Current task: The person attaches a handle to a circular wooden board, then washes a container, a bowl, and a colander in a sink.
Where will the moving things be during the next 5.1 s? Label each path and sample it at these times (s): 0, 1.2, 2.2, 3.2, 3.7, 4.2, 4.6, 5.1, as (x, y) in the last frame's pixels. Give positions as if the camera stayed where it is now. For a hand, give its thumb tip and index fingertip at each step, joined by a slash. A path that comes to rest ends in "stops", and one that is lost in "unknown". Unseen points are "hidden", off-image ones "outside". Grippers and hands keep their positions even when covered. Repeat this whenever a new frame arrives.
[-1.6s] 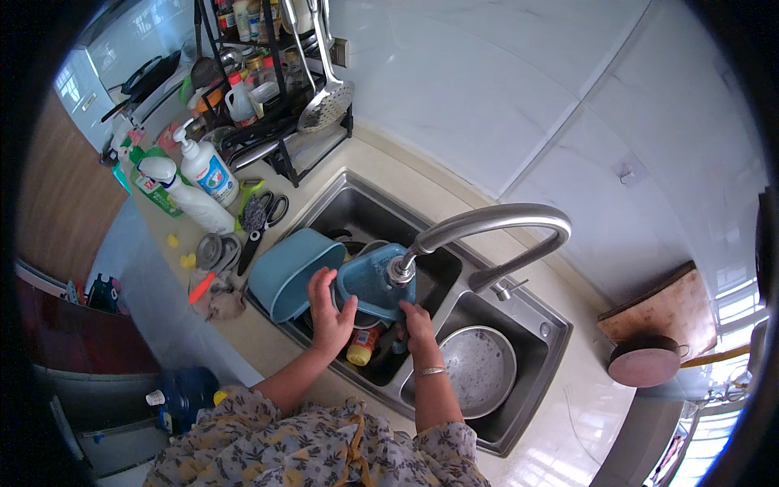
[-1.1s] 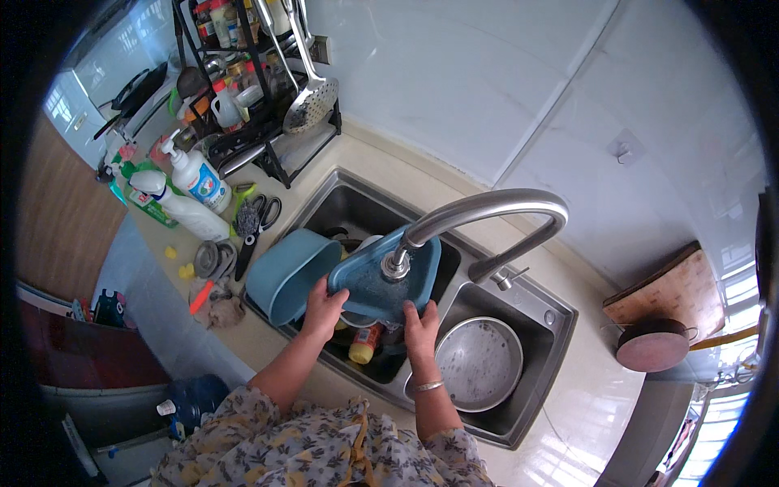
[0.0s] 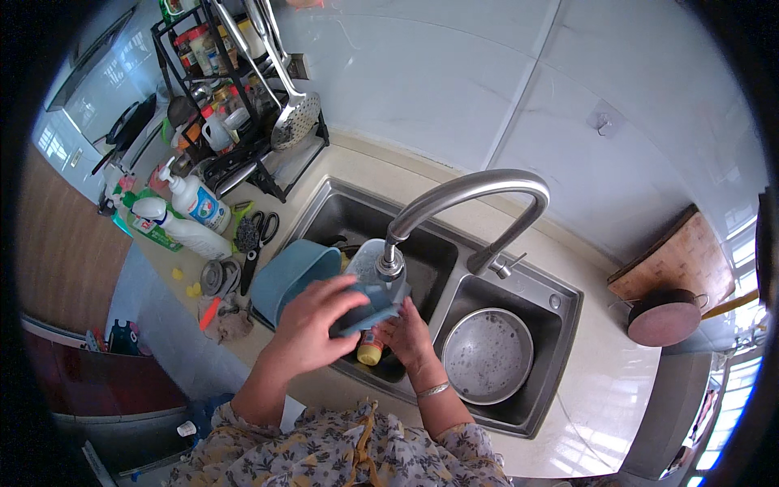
dark teal triangular sink strainer: (369, 309) (385, 280) (388, 289) (407, 278) (410, 307) (400, 345) (401, 354) (441, 349)
left hand: (353, 336)/(362, 304) (325, 274)/(333, 270) (335, 277)/(343, 274) (361, 266)/(370, 265) (355, 293)/(366, 292) (345, 336)/(360, 323) (346, 334)/(361, 331) (392, 383)/(411, 375)
right hand: (407, 299)/(386, 303) (424, 303)/(430, 293) (509, 254)/(506, 263) (508, 280)/(505, 279) (457, 328)/(453, 318) (435, 353)/(431, 342) (439, 367)/(438, 358) (482, 357)/(453, 347)

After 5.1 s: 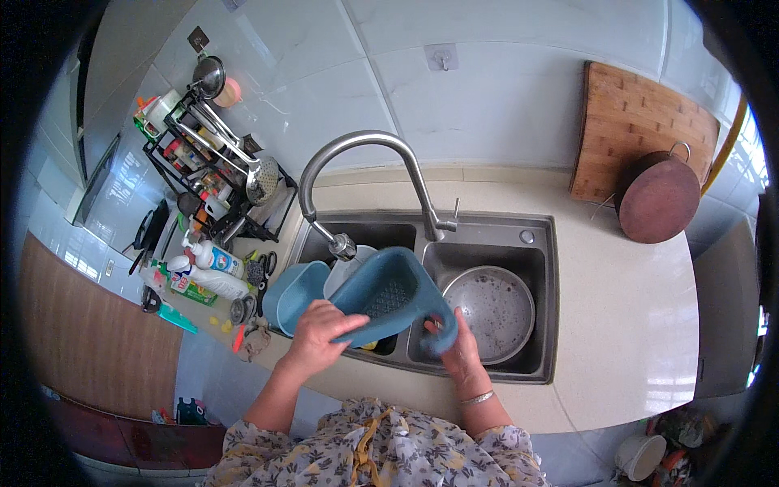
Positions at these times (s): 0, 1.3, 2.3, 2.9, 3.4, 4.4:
dark teal triangular sink strainer: (389, 298) (593, 284) (604, 293) stops
grey oval colander basket: (347, 268) (347, 268) (327, 260) (348, 231) (345, 250) (357, 269)
left hand: (352, 335)/(363, 322) (363, 341)/(350, 313) (353, 322)/(352, 317) (346, 287)/(347, 282) (338, 292)/(318, 278) (342, 309)/(348, 296)
right hand: (459, 309)/(434, 310) (604, 315)/(604, 314) (369, 295)/(382, 287) (381, 275)/(395, 258) (365, 294)/(362, 295) (400, 315)/(413, 310)

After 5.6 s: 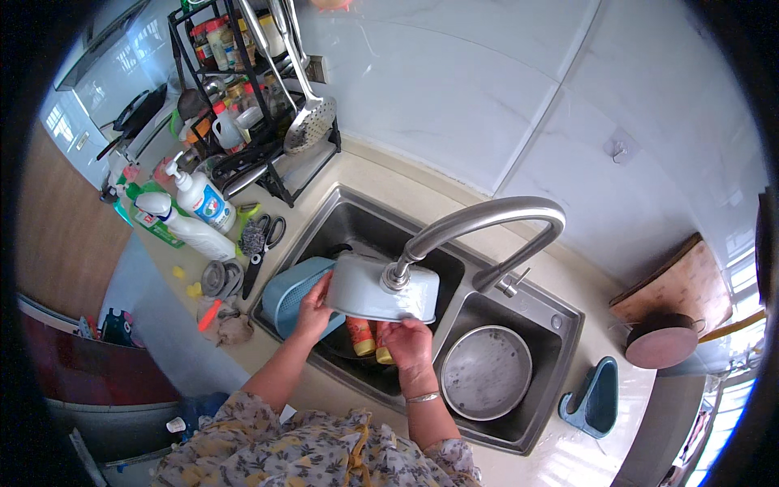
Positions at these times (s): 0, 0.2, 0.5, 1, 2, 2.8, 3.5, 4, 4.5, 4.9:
grey oval colander basket: (382, 290) (387, 291) (411, 303) (407, 290) (393, 319) (383, 336) (525, 370) (609, 401) stops
left hand: (337, 300)/(329, 273) (332, 305)/(335, 290) (357, 287)/(366, 289) (362, 266)/(375, 268) (340, 295)/(348, 291) (329, 331)/(344, 330) (456, 347)/(467, 343) (583, 410)/(584, 366) (565, 405)/(567, 368) (360, 325)/(352, 300)
right hand: (405, 321)/(401, 305) (401, 329)/(400, 310) (415, 345)/(423, 317) (412, 330)/(419, 309) (437, 348)/(427, 342) (450, 356)/(448, 342) (559, 394)/(558, 381) (606, 425)/(606, 418) (600, 443)/(610, 439) (464, 391)/(468, 383)

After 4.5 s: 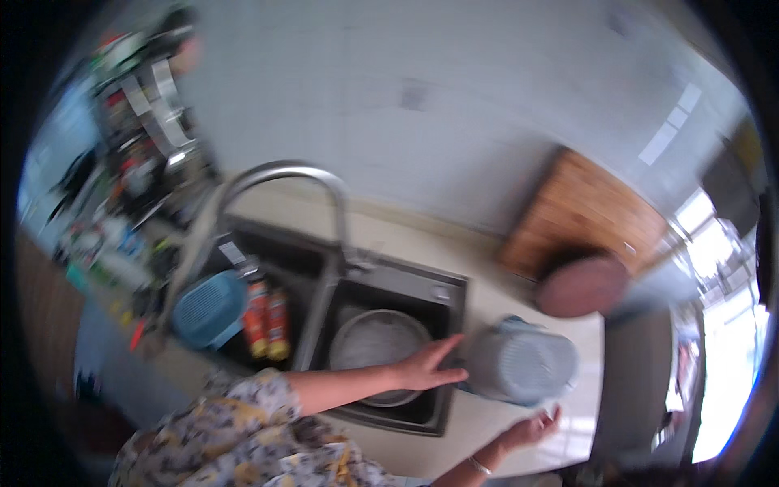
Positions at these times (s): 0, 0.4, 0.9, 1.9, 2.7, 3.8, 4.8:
light blue oval colander basket: (211, 309) (211, 309) (223, 306) (257, 277) (260, 275) (268, 303) (263, 288)
left hand: (460, 376)/(459, 337) (243, 322)/(231, 299) (188, 303)/(183, 292) (214, 303)/(201, 293) (225, 314)/(218, 293) (251, 343)/(252, 323) (231, 299)/(240, 300)
right hand: (543, 414)/(556, 406) (337, 370)/(337, 361) (261, 350)/(265, 342) (270, 304)/(271, 289) (254, 305)/(258, 291) (274, 303)/(280, 304) (243, 273)/(246, 266)

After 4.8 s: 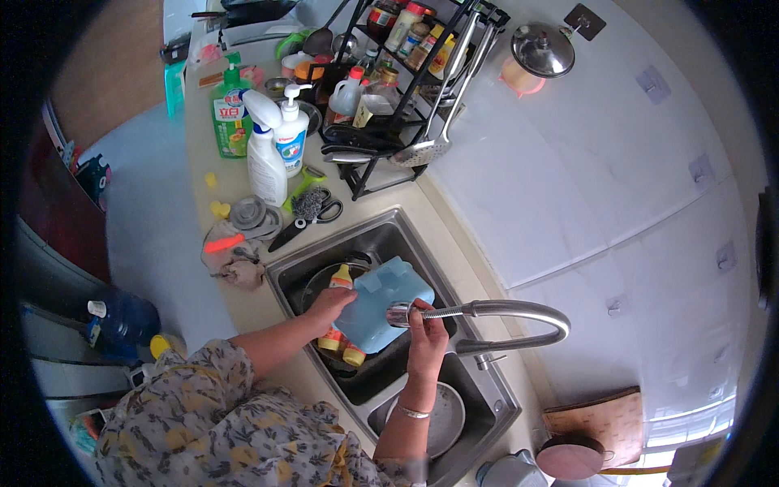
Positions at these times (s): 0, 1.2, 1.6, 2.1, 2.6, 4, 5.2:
light blue oval colander basket: (382, 304) (386, 297) (379, 298) (381, 293) (373, 300) (380, 331) (444, 375)
left hand: (353, 294)/(357, 300) (350, 287)/(360, 290) (348, 291)/(361, 293) (360, 294)/(373, 293) (362, 305)/(372, 302) (332, 344)/(340, 345) (377, 354)/(387, 342)
right hand: (416, 312)/(416, 302) (418, 322)/(418, 313) (418, 317)/(422, 307) (422, 325)/(426, 318) (436, 332)/(427, 312) (392, 359)/(380, 356) (437, 405)/(469, 400)

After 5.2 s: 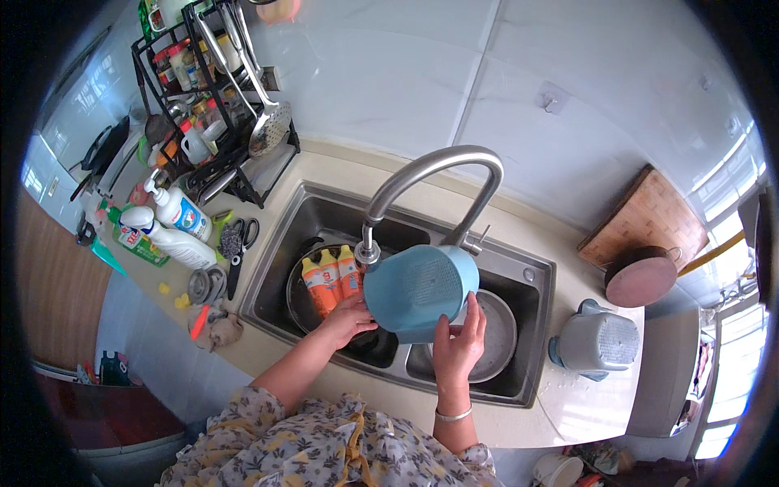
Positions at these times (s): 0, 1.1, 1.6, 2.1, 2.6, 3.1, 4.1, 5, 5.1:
light blue oval colander basket: (420, 290) (423, 247) (435, 279) (498, 357) (554, 400) (565, 403) stops
orange detergent bottle with yellow cap: (349, 274) (349, 274) (349, 274) (349, 274) (349, 274) (349, 274) (365, 265) (424, 323) (424, 328)
left hand: (372, 311)/(376, 294) (333, 298)/(337, 281) (340, 307)/(345, 290) (427, 346)/(435, 333) (522, 399)/(533, 384) (411, 342)/(413, 335) (388, 287)/(378, 268) (390, 353)/(400, 316) (390, 348)/(404, 317)
right hand: (447, 320)/(472, 295) (483, 295)/(493, 295) (489, 308)/(496, 308) (529, 396)/(538, 396) (573, 433)/(574, 432) (491, 375)/(499, 368) (364, 294)/(378, 272) (391, 331)/(394, 321) (398, 330)/(393, 322)

